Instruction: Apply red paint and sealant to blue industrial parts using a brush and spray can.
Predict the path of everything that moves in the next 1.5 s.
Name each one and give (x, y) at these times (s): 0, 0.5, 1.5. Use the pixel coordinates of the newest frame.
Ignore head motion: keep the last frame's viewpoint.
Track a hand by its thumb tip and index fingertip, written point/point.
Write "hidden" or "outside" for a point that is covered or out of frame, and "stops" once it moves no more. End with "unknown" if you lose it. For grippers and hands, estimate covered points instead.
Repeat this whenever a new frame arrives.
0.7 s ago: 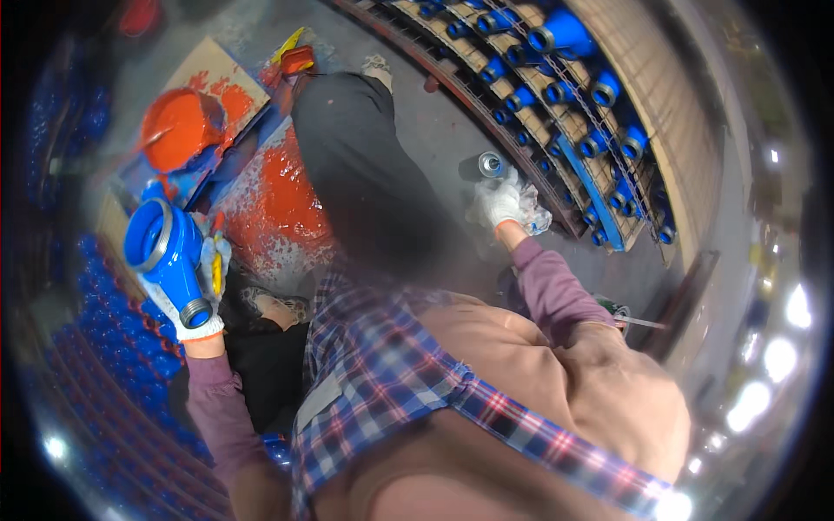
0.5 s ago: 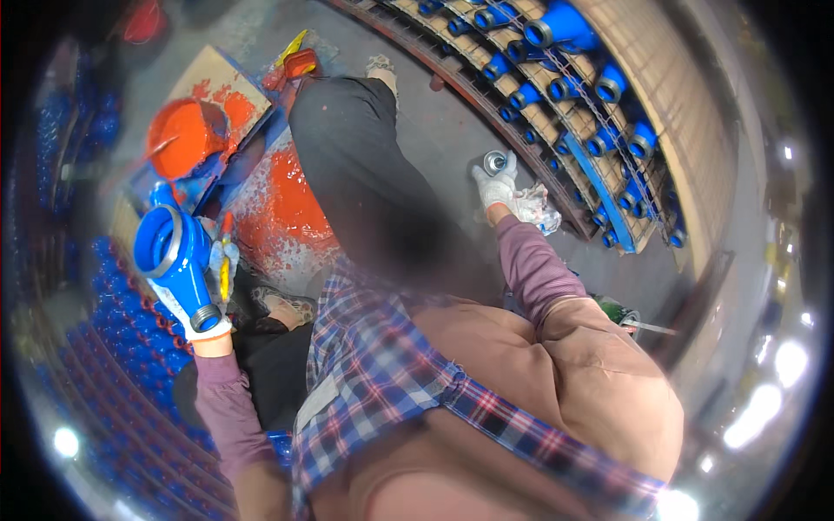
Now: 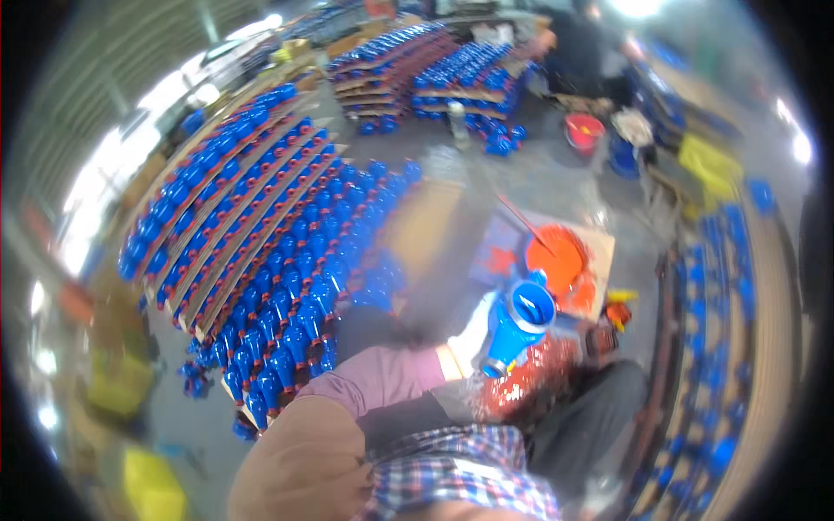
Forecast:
blue metal valve housing: (519, 326) (513, 321) (505, 312)
left hand: (497, 286)/(536, 308) (492, 285)/(529, 304) (475, 279)/(517, 291)
right hand: (607, 476)/(621, 482) (600, 471)/(614, 482) (668, 376)/(696, 351)

